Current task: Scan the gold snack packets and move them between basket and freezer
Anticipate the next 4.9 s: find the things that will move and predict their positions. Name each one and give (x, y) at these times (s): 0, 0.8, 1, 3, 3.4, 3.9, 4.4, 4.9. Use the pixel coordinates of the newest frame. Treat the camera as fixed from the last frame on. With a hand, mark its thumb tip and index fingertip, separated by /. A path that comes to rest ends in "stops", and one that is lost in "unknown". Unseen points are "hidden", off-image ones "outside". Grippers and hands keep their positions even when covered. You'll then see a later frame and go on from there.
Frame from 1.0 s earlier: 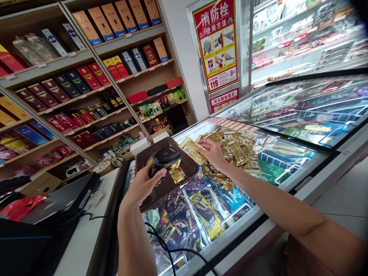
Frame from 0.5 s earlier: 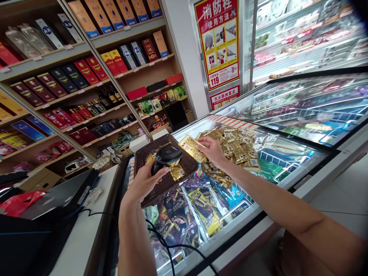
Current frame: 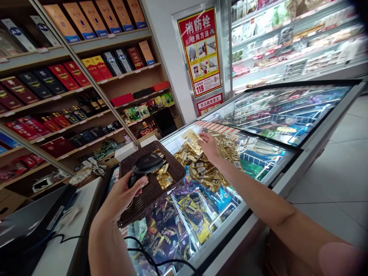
black handheld barcode scanner: (146, 165) (121, 174) (110, 183) (144, 169) (144, 169) (146, 168) (141, 166) (140, 166)
gold snack packet: hidden hidden hidden (179, 158) (179, 158) (180, 157) (214, 134) (214, 138)
left hand: (150, 177)/(146, 180) (128, 185)/(126, 191) (117, 187)/(117, 195) (147, 179)/(144, 185) (148, 179)/(145, 186) (149, 179)/(145, 186) (145, 179)/(141, 184) (143, 180)/(139, 186)
right hand: (199, 141)/(200, 136) (205, 141)/(205, 137) (163, 161)/(162, 162) (185, 158)/(185, 155) (185, 157)/(185, 154) (187, 156)/(186, 153) (219, 136)/(220, 132) (217, 141)/(217, 137)

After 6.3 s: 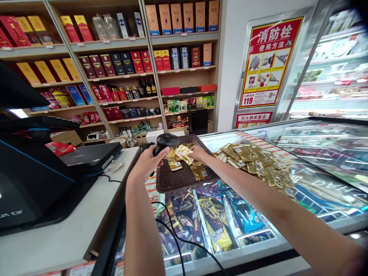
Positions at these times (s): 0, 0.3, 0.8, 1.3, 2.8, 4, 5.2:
black handheld barcode scanner: (165, 141) (184, 134) (205, 143) (205, 144) (202, 144) (153, 148) (198, 144)
gold snack packet: (184, 153) (219, 151) (229, 150) (230, 150) (267, 149) hidden hidden
gold snack packet: hidden hidden hidden hidden hidden (173, 160) (227, 149)
left hand: (172, 148)/(166, 155) (190, 142)/(183, 151) (208, 153)/(199, 159) (208, 156)/(199, 160) (205, 155)/(194, 160) (159, 152)/(153, 161) (200, 155)/(192, 161)
right hand: (187, 156)/(189, 154) (225, 150)/(224, 150) (236, 149)/(234, 149) (238, 149)/(236, 148) (275, 150)/(279, 149) (169, 170)/(174, 165) (230, 148)/(229, 148)

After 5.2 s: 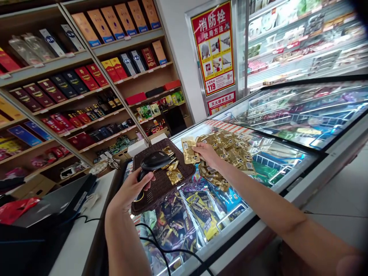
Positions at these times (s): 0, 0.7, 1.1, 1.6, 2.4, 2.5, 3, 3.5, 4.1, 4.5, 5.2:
black handheld barcode scanner: (154, 162) (163, 164) (164, 164) (149, 164) (131, 165) (127, 168) (106, 181) (110, 176) (157, 151) (174, 165) (174, 182)
gold snack packet: (190, 150) (191, 152) (192, 154) (223, 134) hidden hidden hidden hidden hidden hidden hidden
gold snack packet: hidden hidden hidden hidden hidden hidden (146, 170) (149, 166) (197, 154) (206, 158) (204, 160)
left hand: (155, 173)/(154, 179) (165, 175)/(161, 180) (167, 175)/(163, 180) (151, 177)/(148, 183) (137, 173)/(135, 181) (133, 174)/(131, 183) (114, 184)/(115, 193) (117, 180)/(117, 190) (163, 161)/(162, 167) (181, 180)/(177, 180) (179, 199)/(179, 196)
right hand: (191, 148)/(193, 148) (193, 147)/(194, 149) (193, 147)/(193, 149) (232, 133)/(230, 130) (221, 137)/(224, 132) (213, 138)/(215, 133) (147, 176)/(147, 169) (154, 168)/(155, 168) (202, 151)/(205, 148) (204, 150)/(206, 148) (203, 158)/(200, 150)

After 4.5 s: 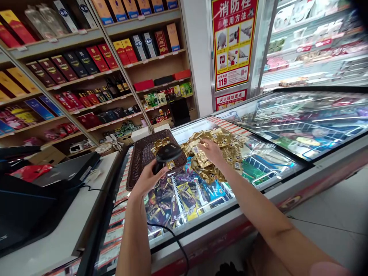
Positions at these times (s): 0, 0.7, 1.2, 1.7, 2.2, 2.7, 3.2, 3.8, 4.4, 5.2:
black handheld barcode scanner: (166, 154) (164, 169) (173, 169) (164, 166) (142, 165) (132, 169) (136, 166) (167, 168) (167, 168) (158, 164)
gold snack packet: (200, 153) (196, 154) (195, 153) (203, 151) (205, 167) (205, 171) (205, 174) stops
gold snack packet: hidden hidden hidden hidden hidden (155, 152) (158, 149) (195, 147) (193, 149) (231, 129)
left hand: (169, 168)/(167, 168) (166, 183)/(168, 181) (176, 183)/(173, 186) (169, 178)/(167, 181) (148, 172)/(150, 175) (138, 173)/(142, 179) (143, 172)/(146, 177) (170, 179)/(168, 184) (170, 179)/(169, 183) (164, 174)/(163, 174)
right hand: (198, 145)/(201, 143) (194, 152)/(194, 145) (196, 148)/(195, 146) (202, 147)/(204, 146) (196, 157)/(198, 158) (156, 155)/(158, 154) (159, 151)/(161, 151) (198, 146)/(199, 144) (197, 147)/(201, 150) (236, 131)/(237, 130)

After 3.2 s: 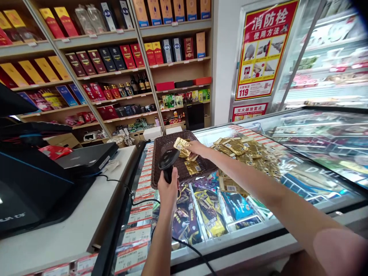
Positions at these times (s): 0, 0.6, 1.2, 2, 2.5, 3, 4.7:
black handheld barcode scanner: (168, 160) (201, 168) (201, 167) (193, 161) (194, 161) (193, 162) (166, 161)
gold snack packet: (183, 147) (229, 150) (229, 151) (270, 137) (273, 144) hidden hidden
left hand: (177, 167)/(176, 174) (206, 181)/(200, 186) (205, 181)/(200, 186) (202, 173)/(195, 174) (202, 173)/(195, 173) (201, 173)/(195, 177) (175, 167)/(174, 171)
right hand: (185, 149)/(186, 150) (235, 149)/(234, 148) (235, 151)/(240, 154) (278, 140)/(276, 139) (274, 147)/(277, 146) (268, 150)/(269, 149) unknown

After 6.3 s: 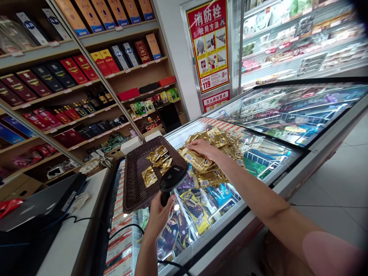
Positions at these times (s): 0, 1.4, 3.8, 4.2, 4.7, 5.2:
black handheld barcode scanner: (171, 179) (119, 192) (175, 183) (173, 182) (126, 185) (121, 189)
gold snack packet: hidden hidden (203, 152) (214, 140) hidden hidden
left hand: (174, 193)/(172, 199) (127, 194)/(135, 194) (178, 197)/(179, 201) (176, 195)/(176, 200) (135, 191)/(141, 191) (128, 195)/(136, 194)
right hand: (184, 147)/(189, 151) (170, 153)/(168, 151) (206, 136)/(201, 135) (219, 133)/(218, 129) (196, 144)/(192, 140) (156, 164)/(158, 158)

